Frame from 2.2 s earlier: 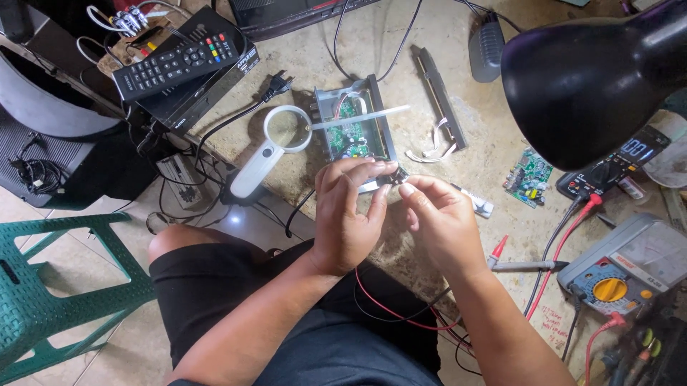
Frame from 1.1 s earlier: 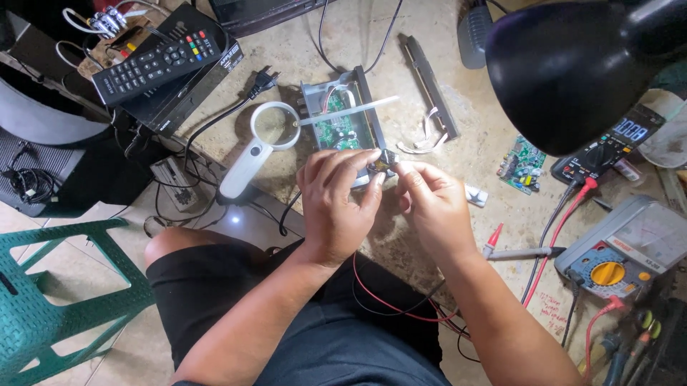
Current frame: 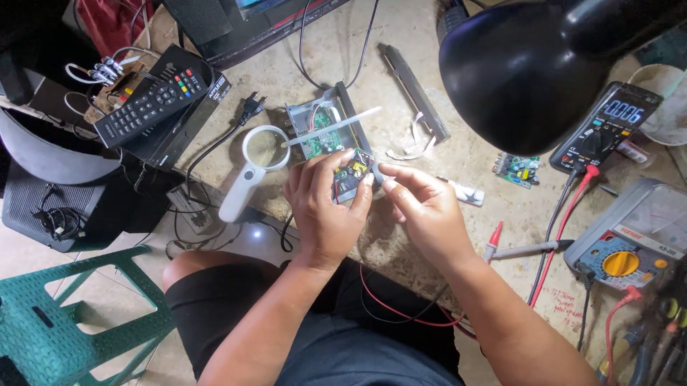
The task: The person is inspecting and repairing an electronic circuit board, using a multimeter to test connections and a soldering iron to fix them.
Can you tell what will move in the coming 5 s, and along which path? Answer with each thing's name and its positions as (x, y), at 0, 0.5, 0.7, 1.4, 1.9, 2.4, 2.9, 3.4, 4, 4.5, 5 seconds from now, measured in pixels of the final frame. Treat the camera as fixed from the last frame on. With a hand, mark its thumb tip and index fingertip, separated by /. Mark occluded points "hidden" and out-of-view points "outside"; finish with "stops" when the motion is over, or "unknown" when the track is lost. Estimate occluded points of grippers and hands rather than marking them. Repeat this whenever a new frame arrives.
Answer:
small green circuit board with wires: (357, 168) (357, 168) (357, 169) (361, 169) (372, 167) (377, 168) (387, 163) stops
left hand: (365, 179)/(352, 153) (363, 183)/(349, 154) (362, 183)/(347, 150) (365, 183)/(348, 149) (373, 184)/(355, 151) (372, 184)/(355, 153) (343, 244)/(329, 236) (364, 265)/(365, 251) stops
right hand: (387, 185)/(380, 167) (378, 189)/(373, 173) (379, 191)/(373, 177) (379, 192)/(376, 175) (391, 178)/(388, 165) (392, 173)/(387, 169) (401, 170)/(395, 171) (400, 174)/(395, 174) stops

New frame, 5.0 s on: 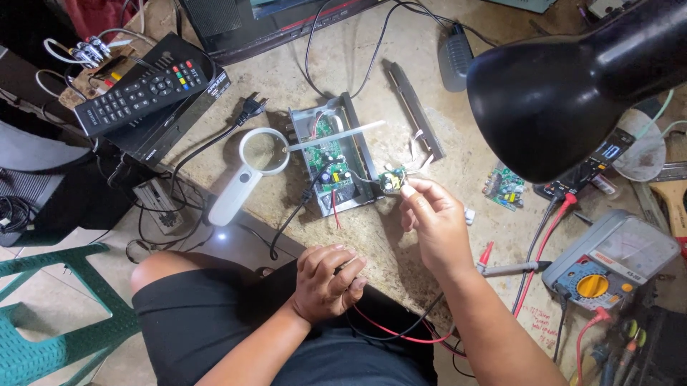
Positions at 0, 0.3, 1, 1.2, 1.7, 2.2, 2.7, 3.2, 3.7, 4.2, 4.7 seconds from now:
small green circuit board with wires: (392, 180) (392, 180) (383, 189) (383, 190) (381, 193) (380, 194) (373, 201) (353, 209) (341, 205) stops
left hand: (361, 280)/(363, 263) (361, 279)/(363, 262) (378, 201)/(370, 182) (377, 203)/(370, 184) (374, 204)/(369, 189) (377, 207)/(367, 186) (373, 208)/(365, 192) (357, 216)/(345, 198) (340, 216)/(334, 196) (344, 219)/(335, 205) (347, 218)/(335, 206)
right hand: (404, 190)/(400, 189) (404, 190)/(399, 190) (392, 199)/(390, 185) (392, 198)/(390, 186) (389, 202)/(389, 189) (384, 204)/(386, 192) (381, 211)/(387, 198) (365, 224)/(366, 213) (392, 207)/(388, 201) (393, 203)/(391, 194) (389, 207)/(388, 197)

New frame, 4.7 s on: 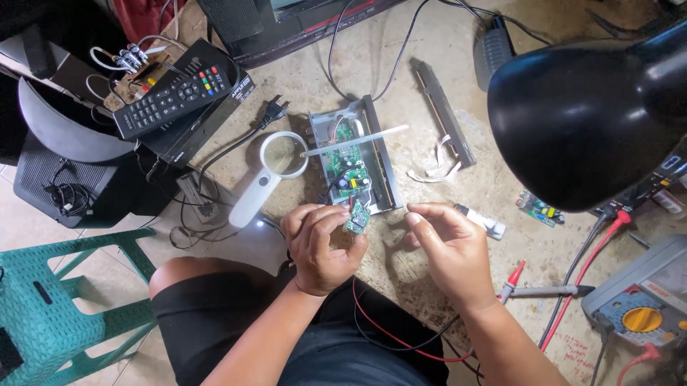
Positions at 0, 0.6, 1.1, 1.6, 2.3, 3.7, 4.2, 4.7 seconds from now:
right hand: (406, 218)/(406, 207) (405, 219)/(402, 210) (402, 223)/(398, 214) (398, 225)/(395, 215) (397, 225)/(393, 216) (399, 217)/(405, 205) stops

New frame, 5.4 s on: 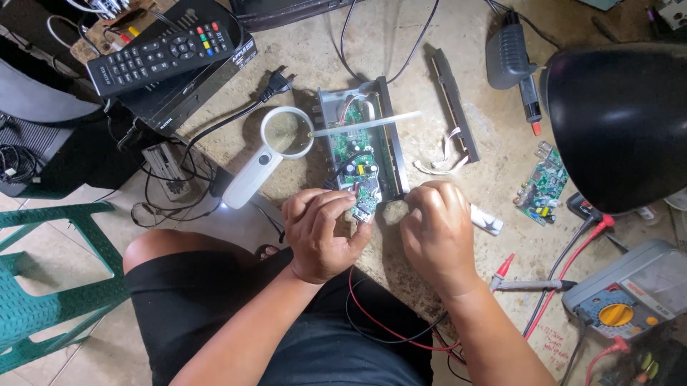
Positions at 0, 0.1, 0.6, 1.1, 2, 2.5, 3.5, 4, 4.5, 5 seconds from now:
right hand: (418, 211)/(410, 199) (419, 210)/(410, 199) (419, 210)/(413, 198) (416, 216)/(407, 206) (416, 214)/(411, 196) (419, 214)/(414, 198) (417, 216)/(413, 200) (412, 216)/(410, 196) (410, 216)/(413, 185) (408, 216)/(411, 181)

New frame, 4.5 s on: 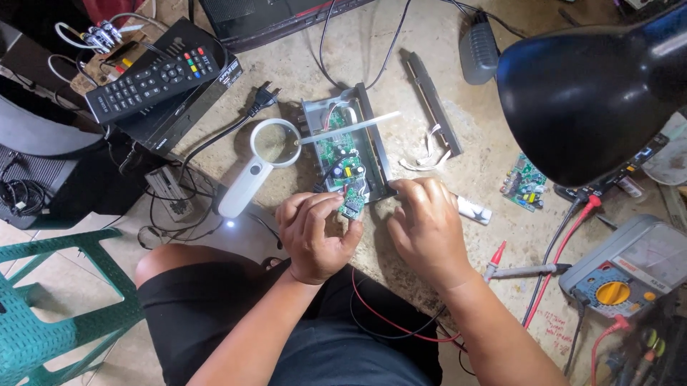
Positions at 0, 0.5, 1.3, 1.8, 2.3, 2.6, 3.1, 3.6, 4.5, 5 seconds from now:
right hand: (399, 212)/(398, 181) (397, 211)/(396, 177) (395, 212)/(391, 176) (398, 211)/(394, 178) (401, 210)/(405, 187) (399, 213)/(399, 195) (401, 212)/(400, 196) (398, 212)/(399, 197) (398, 211)/(398, 184) (398, 213)/(394, 182)

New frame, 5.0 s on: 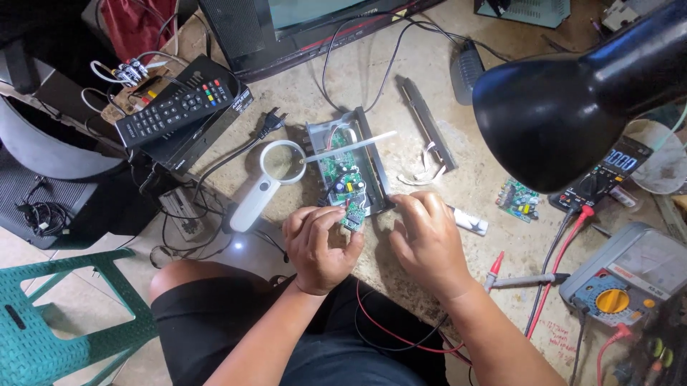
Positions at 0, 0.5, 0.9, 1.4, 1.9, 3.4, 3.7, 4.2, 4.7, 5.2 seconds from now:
left hand: (358, 226)/(345, 212) (357, 225)/(345, 212) (357, 226)/(344, 212) (359, 227)/(344, 214) (359, 226)/(344, 213) (357, 225)/(344, 213) (358, 226)/(344, 213) (357, 226)/(343, 213) (355, 222)/(339, 206) (344, 222)/(344, 209)
right hand: (398, 225)/(392, 196) (397, 226)/(391, 198) (398, 225)/(393, 193) (399, 224)/(393, 196) (399, 224)/(395, 195) (396, 225)/(391, 199) (394, 225)/(391, 199) (390, 223)/(391, 198) (392, 220)/(395, 197) (408, 215)/(416, 192)

